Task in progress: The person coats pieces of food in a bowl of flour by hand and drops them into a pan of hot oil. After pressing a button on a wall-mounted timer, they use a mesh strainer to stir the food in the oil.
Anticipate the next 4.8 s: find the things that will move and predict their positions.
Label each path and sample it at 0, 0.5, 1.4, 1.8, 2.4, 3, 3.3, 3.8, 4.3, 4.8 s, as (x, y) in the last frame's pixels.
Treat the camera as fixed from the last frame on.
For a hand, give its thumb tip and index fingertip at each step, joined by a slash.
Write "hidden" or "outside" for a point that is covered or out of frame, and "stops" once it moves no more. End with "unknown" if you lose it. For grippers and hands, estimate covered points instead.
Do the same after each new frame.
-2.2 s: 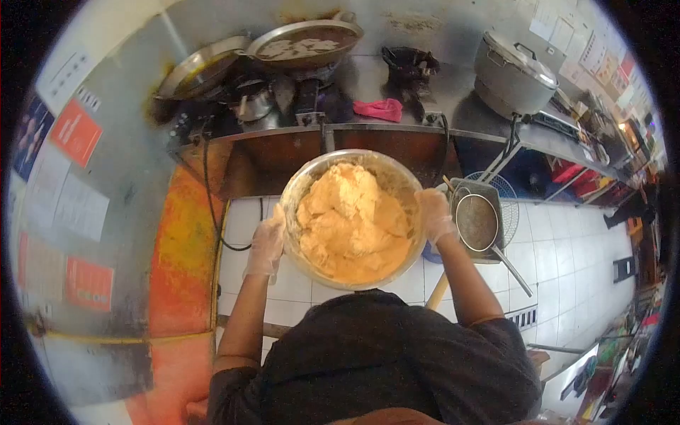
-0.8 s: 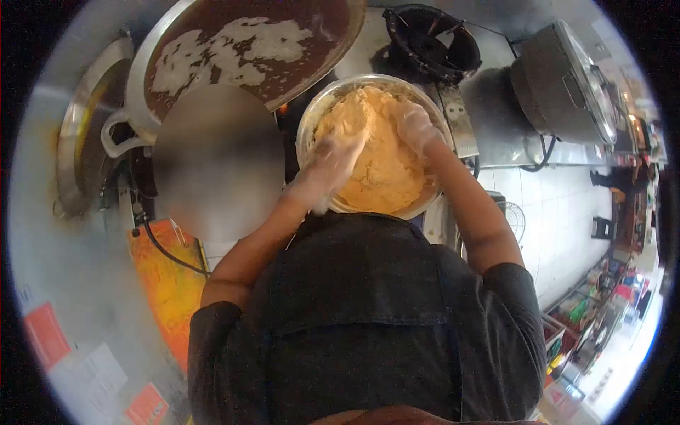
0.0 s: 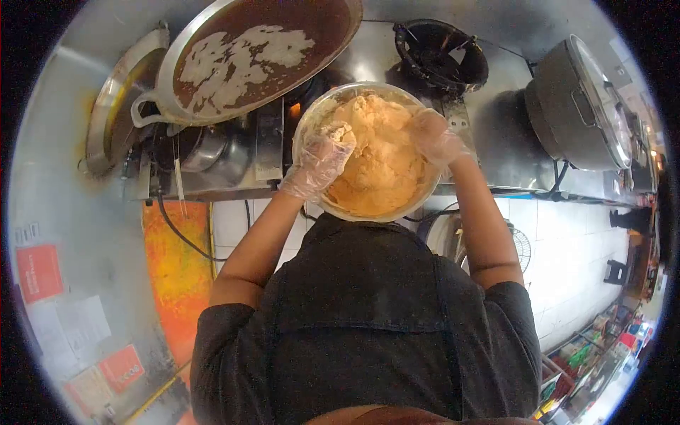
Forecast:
flour-coated chicken piece: (343, 136) (357, 154) (336, 149) (362, 130) (366, 126) (366, 129) (370, 135) (362, 145) (365, 151) (360, 157)
flour-coated chicken piece: hidden hidden (399, 133) (386, 141) (399, 129) (404, 132) (406, 136) (407, 138) (398, 144) (399, 153)
left hand: (345, 154)/(351, 138) (350, 153)/(355, 148) (330, 154)/(333, 141) (356, 135)/(357, 129) (346, 124)/(354, 124) (351, 125)/(358, 118) (350, 131)/(355, 127) (348, 143)/(356, 137) (351, 152)/(357, 149) (346, 164)/(349, 164)
right hand: (408, 132)/(409, 127) (394, 143)/(388, 131) (405, 145)/(407, 142) (390, 151)/(393, 145) (405, 145)/(400, 137) (406, 144)/(401, 135) (406, 147)/(404, 138) (404, 142)/(398, 140) (398, 154)/(391, 140) (404, 152)/(395, 143)

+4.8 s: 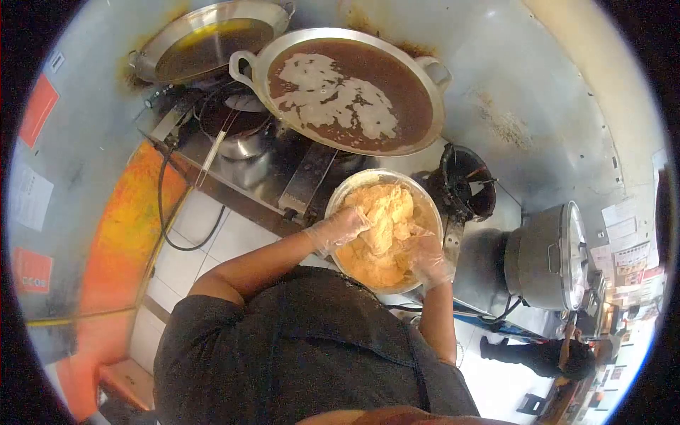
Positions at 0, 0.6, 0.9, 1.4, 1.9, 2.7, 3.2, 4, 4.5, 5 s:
flour-coated chicken piece: (380, 228) (376, 236) (371, 229) (370, 232) (385, 226) (329, 119) hidden hidden hidden hidden
flour-coated chicken piece: (411, 240) (413, 140) (384, 112) (382, 129) hidden hidden hidden hidden hidden hidden
left hand: (368, 228)/(368, 229) (346, 237)/(361, 227) (349, 239)/(355, 229) (352, 236)/(358, 229) (370, 230)/(383, 221) (323, 99)/(321, 97) (377, 235)/(393, 231) (381, 205)/(390, 196) (373, 201)/(380, 193) (376, 203)/(379, 196)
right hand: (415, 241)/(412, 231) (445, 143)/(426, 125) (405, 106)/(387, 94) (397, 121)/(394, 120) (454, 196)/(446, 186) (409, 265)/(410, 260) (414, 234)/(416, 230) (404, 221)/(405, 215) (413, 228)/(414, 225) (422, 243)/(421, 236)

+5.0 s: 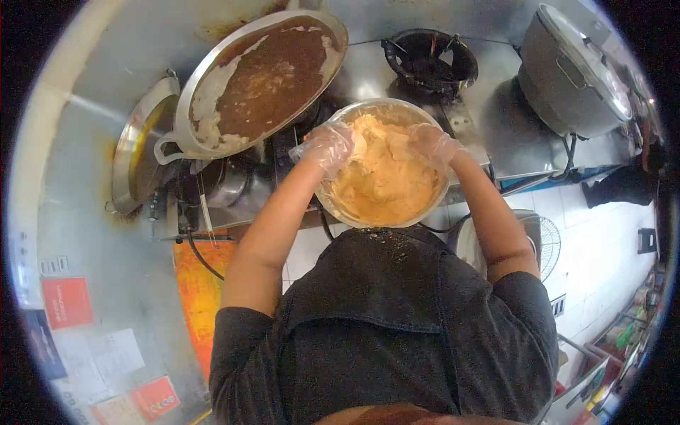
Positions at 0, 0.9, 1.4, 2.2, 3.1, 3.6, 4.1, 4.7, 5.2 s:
flour-coated chicken piece: (357, 145) (366, 153) (371, 133) (378, 130) (360, 157) (359, 164) (315, 139) (262, 116) hidden
flour-coated chicken piece: (402, 140) (402, 139) (403, 139) (398, 142) (344, 143) (276, 84) (257, 77) hidden hidden
left hand: (340, 146)/(339, 137) (370, 153)/(372, 154) (372, 150)/(373, 149) (356, 146)/(359, 141) (343, 177)/(341, 172) (348, 183)/(344, 179) (298, 159)/(291, 152) (247, 105)/(244, 104) (361, 170)/(362, 160)
right hand: (413, 147)/(410, 141) (404, 149)/(408, 144) (407, 138)/(400, 134) (401, 145)/(397, 140) (383, 131)/(373, 122) (314, 52)/(305, 57) (364, 47)/(366, 46) (419, 142)/(420, 139) (375, 133)/(377, 132)

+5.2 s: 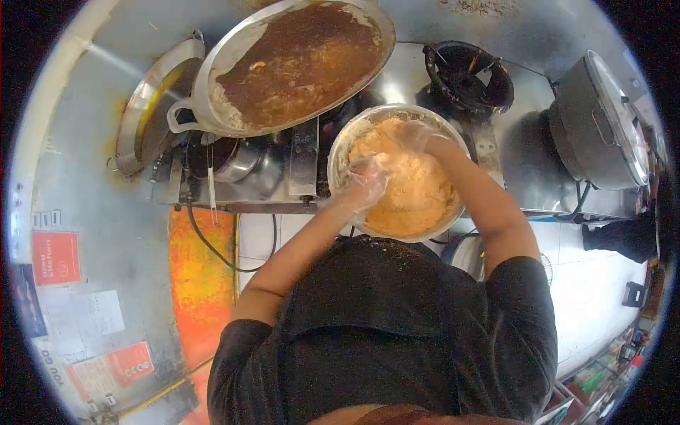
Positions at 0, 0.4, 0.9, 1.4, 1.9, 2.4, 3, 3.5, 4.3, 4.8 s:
flour-coated chicken piece: hidden hidden hidden (390, 156) (386, 153) (376, 143) (399, 142) (385, 141) (326, 126) (263, 93)
flour-coated chicken piece: hidden hidden hidden hidden (421, 156) (423, 162) (425, 150) (426, 144) (340, 63) (325, 93)
left hand: (378, 175)/(381, 165) (372, 155)/(366, 147) (369, 143)/(368, 141) (385, 156)/(381, 153) (371, 150)/(374, 150) (358, 142)/(368, 138) (384, 151)/(379, 141) (379, 141)/(387, 142) (329, 138)/(331, 121) (251, 95)/(247, 94)
right hand: (398, 138)/(399, 137) (409, 157)/(409, 154) (412, 170)/(414, 169) (417, 160)/(418, 156) (421, 169)/(418, 154) (427, 163)/(426, 157) (424, 162)/(417, 154) (425, 153)/(430, 144) (358, 62)/(340, 53) (348, 78)/(338, 66)

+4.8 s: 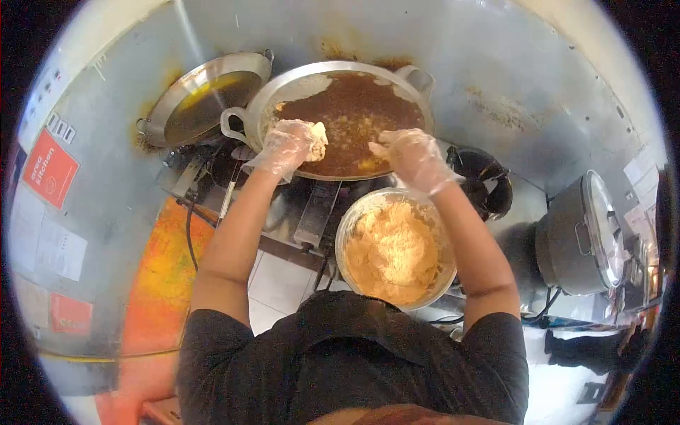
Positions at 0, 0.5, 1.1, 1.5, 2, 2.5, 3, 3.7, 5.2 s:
flour-coated chicken piece: hidden hidden hidden hidden hidden hidden (399, 241) (382, 223) (382, 246)
flour-coated chicken piece: hidden hidden hidden hidden hidden hidden hidden (430, 247) (421, 163)
left hand: (307, 138)/(303, 135) (341, 142)/(338, 138) (379, 249)/(379, 249) (375, 246)/(380, 231) (376, 231)/(376, 226) (366, 235)/(368, 225) (390, 229)/(394, 233) (383, 227)/(382, 227) (368, 252)/(369, 249)
right hand: (392, 160)/(388, 146) (440, 234)/(436, 226) (405, 236)/(401, 229) (420, 247)/(416, 241) (431, 263)/(421, 252) (426, 251)/(425, 244) (427, 252)/(426, 243) (430, 251)/(435, 249) (424, 159)/(422, 153)

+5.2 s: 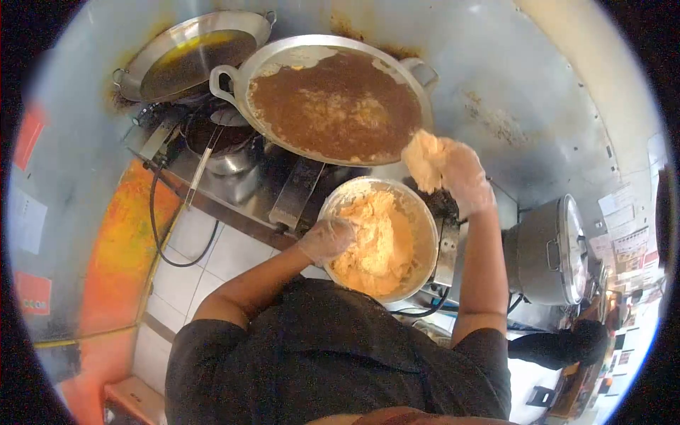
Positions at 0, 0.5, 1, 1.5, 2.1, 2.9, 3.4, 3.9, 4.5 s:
flour-coated chicken piece: (363, 236) (363, 239) (385, 111) (382, 94) hidden hidden hidden hidden hidden
flour-coated chicken piece: (425, 160) (422, 109) hidden hidden hidden hidden hidden hidden hidden
flour-coated chicken piece: hidden hidden hidden hidden hidden (384, 204) (369, 209) (380, 207) (398, 208)
left hand: (348, 241)/(349, 237) (353, 245)/(354, 241) (368, 113)/(374, 107) (358, 90)/(365, 78) (382, 232)/(385, 227) (376, 209)/(375, 209) (376, 201)/(378, 193) (377, 206)/(376, 210) (390, 215)/(390, 214)
right hand: (431, 157)/(427, 151) (424, 106)/(423, 94) (451, 214)/(450, 216) (415, 267)/(415, 258) (396, 240)/(396, 234) (384, 224)/(382, 219) (389, 228)/(385, 218) (403, 235)/(402, 229) (402, 228)/(405, 222)

